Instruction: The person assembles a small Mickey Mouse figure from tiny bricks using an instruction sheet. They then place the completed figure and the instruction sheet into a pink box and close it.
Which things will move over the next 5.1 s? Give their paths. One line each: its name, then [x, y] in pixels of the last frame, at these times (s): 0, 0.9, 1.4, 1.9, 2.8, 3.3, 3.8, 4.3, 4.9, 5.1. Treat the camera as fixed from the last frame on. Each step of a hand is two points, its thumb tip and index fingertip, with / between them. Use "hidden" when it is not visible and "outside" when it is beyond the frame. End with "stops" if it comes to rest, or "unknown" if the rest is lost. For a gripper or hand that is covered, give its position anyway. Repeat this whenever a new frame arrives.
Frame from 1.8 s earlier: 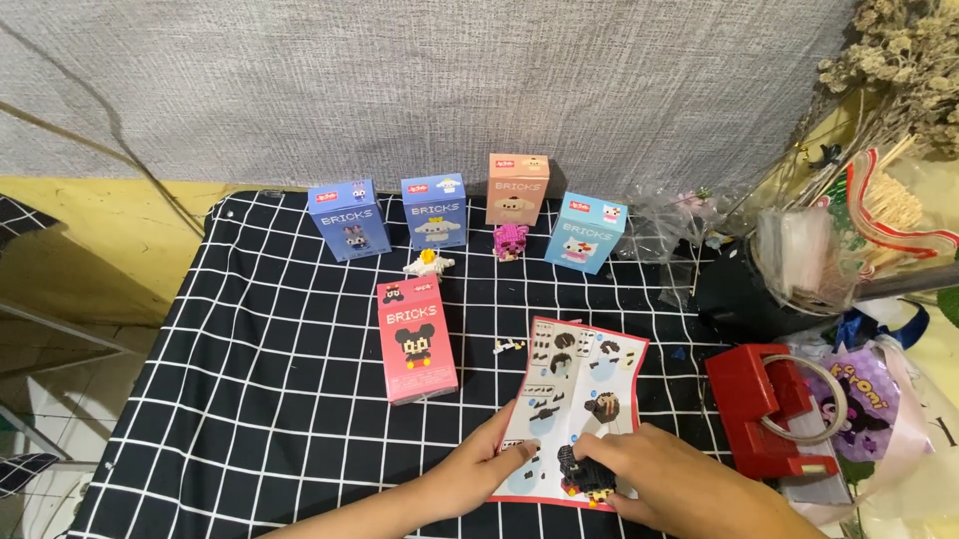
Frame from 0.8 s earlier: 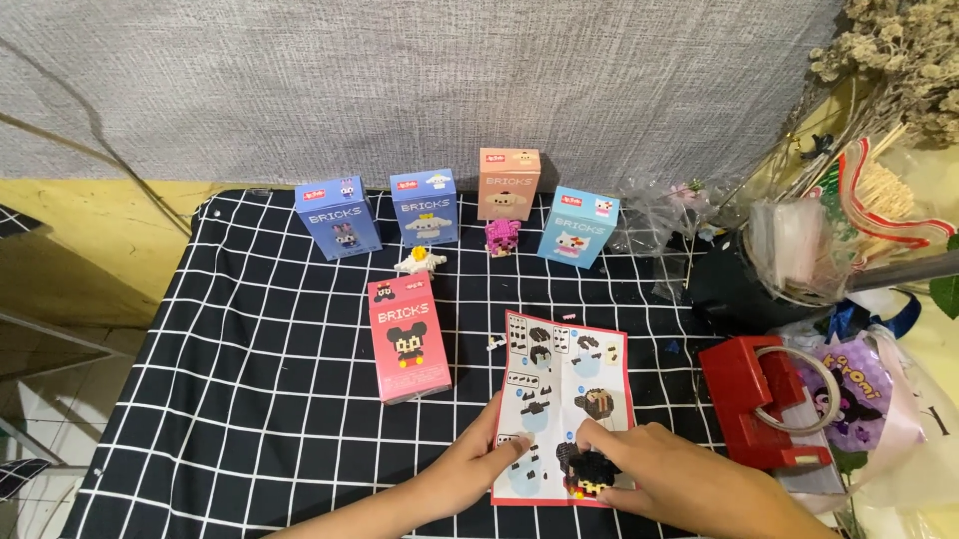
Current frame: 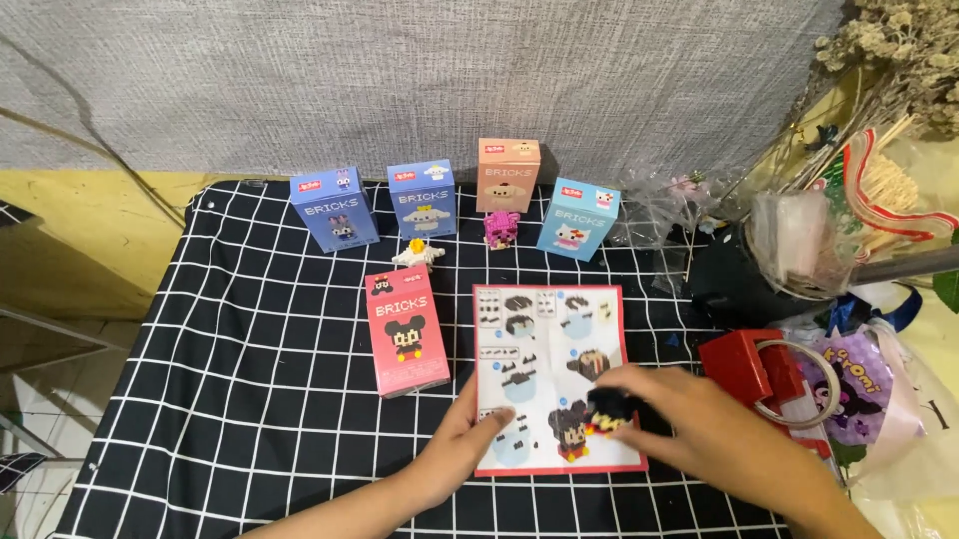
Mickey Mouse brick figure: [607, 413] [659, 342] [668, 338] [661, 342] [588, 405] [576, 458] [561, 465] [577, 485] [574, 467] [576, 470]
red-bordered instruction sheet: [553, 379] [547, 363] [548, 363] [556, 378] [564, 447] stops
left hand: [509, 410]/[509, 360] [488, 395]/[493, 362] [488, 396]/[494, 359] [500, 405]/[509, 365] [541, 477]/[541, 375] [567, 528]/[565, 418] [552, 529]/[543, 417] outside/[568, 454] [573, 521]/[570, 433] [567, 525]/[570, 442]
right hand: [607, 441]/[591, 388] [667, 367]/[665, 320] [675, 364]/[672, 308] [675, 370]/[674, 327] [600, 431]/[590, 384] [603, 465]/[592, 404] [576, 521]/[585, 409] [577, 519]/[585, 444] [574, 490]/[576, 424] [576, 495]/[591, 412]

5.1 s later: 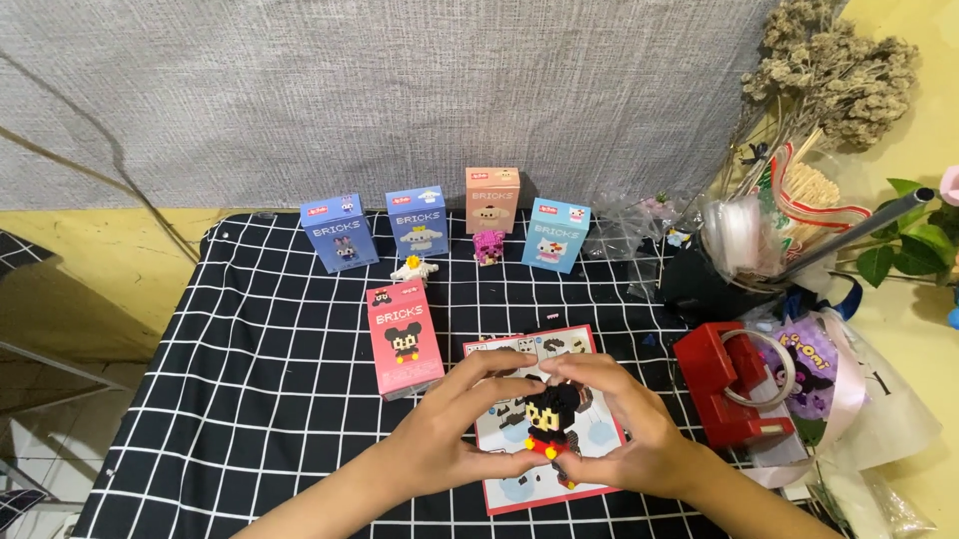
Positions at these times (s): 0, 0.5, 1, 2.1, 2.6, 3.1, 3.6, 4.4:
Mickey Mouse brick figure: [550, 419] [547, 421] [542, 428] [536, 406] [610, 349] [604, 339] [545, 422] [541, 431]
pink Mickey bricks box: [405, 338] [405, 338] [405, 338] [405, 338] [405, 338] [408, 338] [399, 348] [425, 325]
left hand: [543, 463]/[541, 390] [534, 452]/[536, 393] [540, 463]/[537, 394] [533, 446]/[531, 382] [400, 311]/[392, 281] [439, 343]/[395, 294] [409, 377]/[388, 279] [437, 369]/[418, 305]
right hand: [554, 452]/[560, 368] [544, 464]/[559, 378] [542, 465]/[557, 406] [537, 443]/[543, 379] [604, 385]/[618, 312] [604, 383]/[618, 318] [547, 459]/[528, 417] [547, 460]/[515, 419]

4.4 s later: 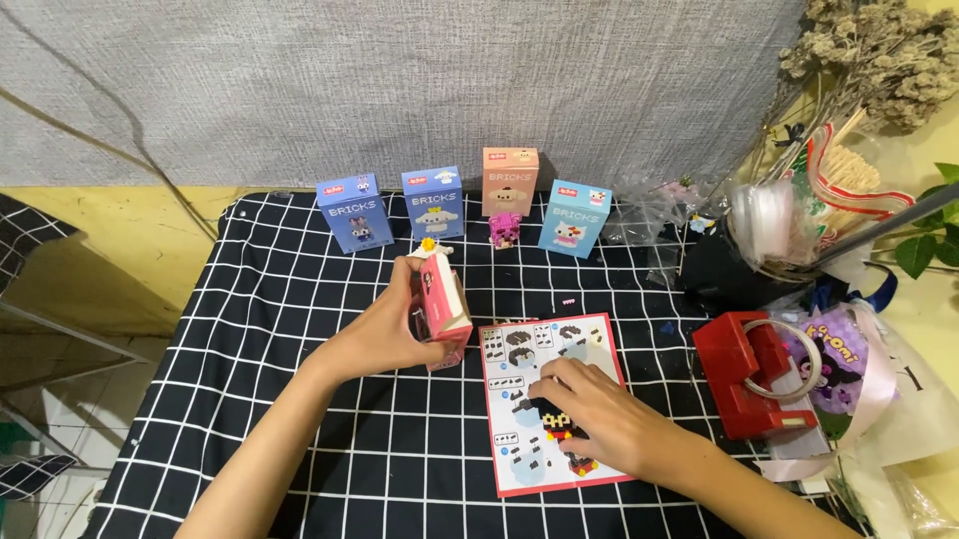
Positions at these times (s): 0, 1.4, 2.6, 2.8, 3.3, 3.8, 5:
Mickey Mouse brick figure: [556, 418] [582, 393] [578, 404] [577, 406] [579, 407] [581, 400] [608, 361]
pink Mickey bricks box: [441, 308] [437, 313] [438, 317] hidden hidden hidden [411, 347]
left hand: [452, 353]/[434, 288] [455, 327]/[455, 303] [452, 324]/[472, 285] [454, 324]/[469, 270] [456, 324]/[465, 260] [447, 322]/[463, 253] [381, 377]/[437, 295]
right hand: [561, 447]/[530, 405] [588, 426]/[561, 378] [581, 441]/[548, 374] [581, 445]/[547, 376] [581, 446]/[548, 379] [586, 441]/[558, 373] [606, 407]/[608, 338]

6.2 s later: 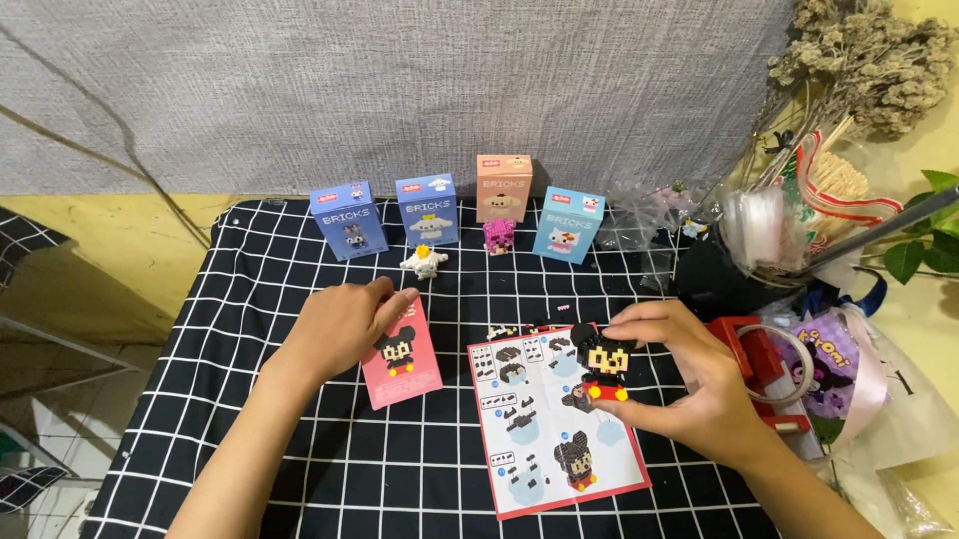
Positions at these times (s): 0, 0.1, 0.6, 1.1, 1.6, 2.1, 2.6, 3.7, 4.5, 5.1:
Mickey Mouse brick figure: [605, 362] [601, 361] [538, 391] [529, 383] [536, 368] [525, 387] [477, 343] [497, 394] [582, 358] [617, 346]
pink Mickey bricks box: [399, 350] [402, 353] [477, 390] [514, 367] [518, 343] [511, 345] [467, 316] [477, 349] [449, 339] [412, 328]
left hand: [410, 296]/[374, 325] [415, 300]/[381, 325] [470, 328]/[464, 345] [475, 323]/[484, 315] [494, 352]/[513, 322] [525, 400]/[508, 331] [479, 352]/[471, 314] [491, 404]/[474, 339] [446, 368]/[414, 306] [417, 363]/[386, 288]
right hand: [600, 403]/[609, 335] [595, 405]/[604, 334] [546, 428]/[534, 370] [537, 415]/[531, 357] [546, 400]/[543, 345] [534, 409]/[529, 367] [558, 373]/[560, 312] [498, 421]/[490, 365] [582, 393]/[579, 337] [626, 369]/[617, 325]

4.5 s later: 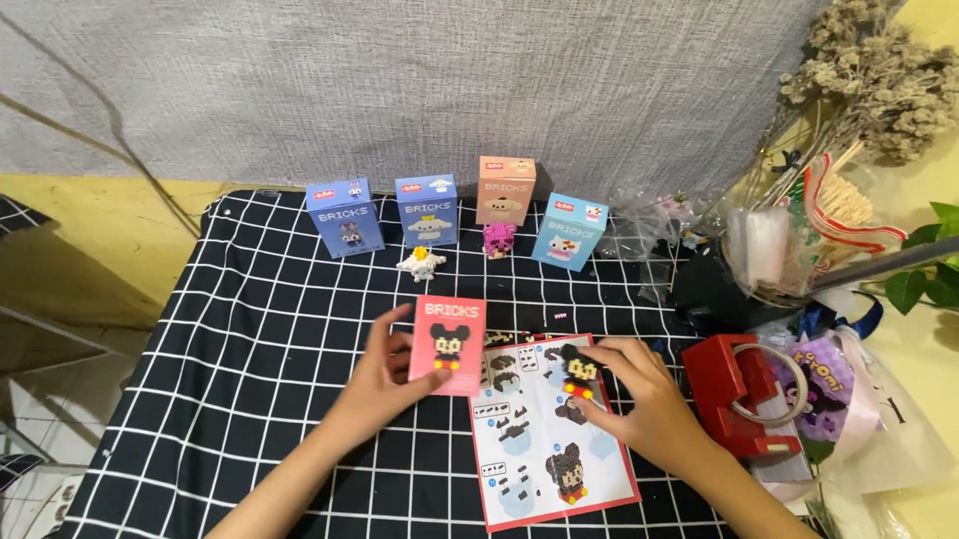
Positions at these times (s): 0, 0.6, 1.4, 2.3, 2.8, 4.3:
Mickey Mouse brick figure: [581, 371] [615, 359] [612, 367] stops
red-bordered instruction sheet: [547, 430] [547, 430] [547, 430] [524, 446] [518, 447] [528, 479]
pink Mickey bricks box: [447, 346] [409, 334] stops
left hand: [443, 377]/[412, 310] [413, 369]/[384, 291] [465, 424]/[445, 402] [448, 431]/[464, 428] [476, 464]/[472, 424] [502, 494]/[501, 427]
right hand: [579, 406]/[579, 349] [623, 382]/[616, 337] [616, 386]/[615, 351] [612, 416]/[591, 395] [585, 442]/[561, 428] [556, 451]/[569, 434]

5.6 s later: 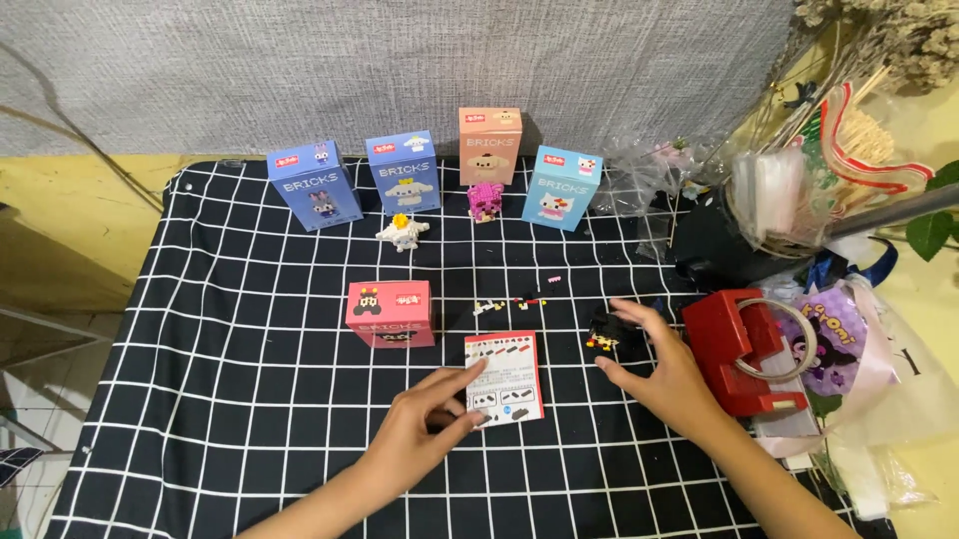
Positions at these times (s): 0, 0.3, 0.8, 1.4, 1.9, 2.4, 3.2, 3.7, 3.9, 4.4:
Mickey Mouse brick figure: [608, 332] [581, 350] [527, 362] [526, 359] [526, 359] [526, 359] hidden hidden hidden hidden
pink Mickey bricks box: [390, 313] [390, 313] [390, 313] [390, 313] [390, 313] [391, 308] [437, 320] stops
left hand: [480, 418]/[486, 362] [497, 408]/[504, 353] [500, 405]/[492, 364] [490, 400]/[474, 389] [349, 312]/[340, 287] [398, 325]/[379, 271] [441, 348]/[434, 311] [439, 346]/[434, 314] [440, 348]/[438, 317] [439, 348]/[439, 325]
right hand: [600, 366]/[613, 301] [577, 378]/[574, 326] [531, 384]/[519, 340] [570, 289]/[551, 278] [551, 290]/[535, 281] [533, 304]/[524, 302] [456, 348]/[466, 327] [458, 341]/[458, 317] [463, 342]/[465, 320] [464, 332]/[470, 327]

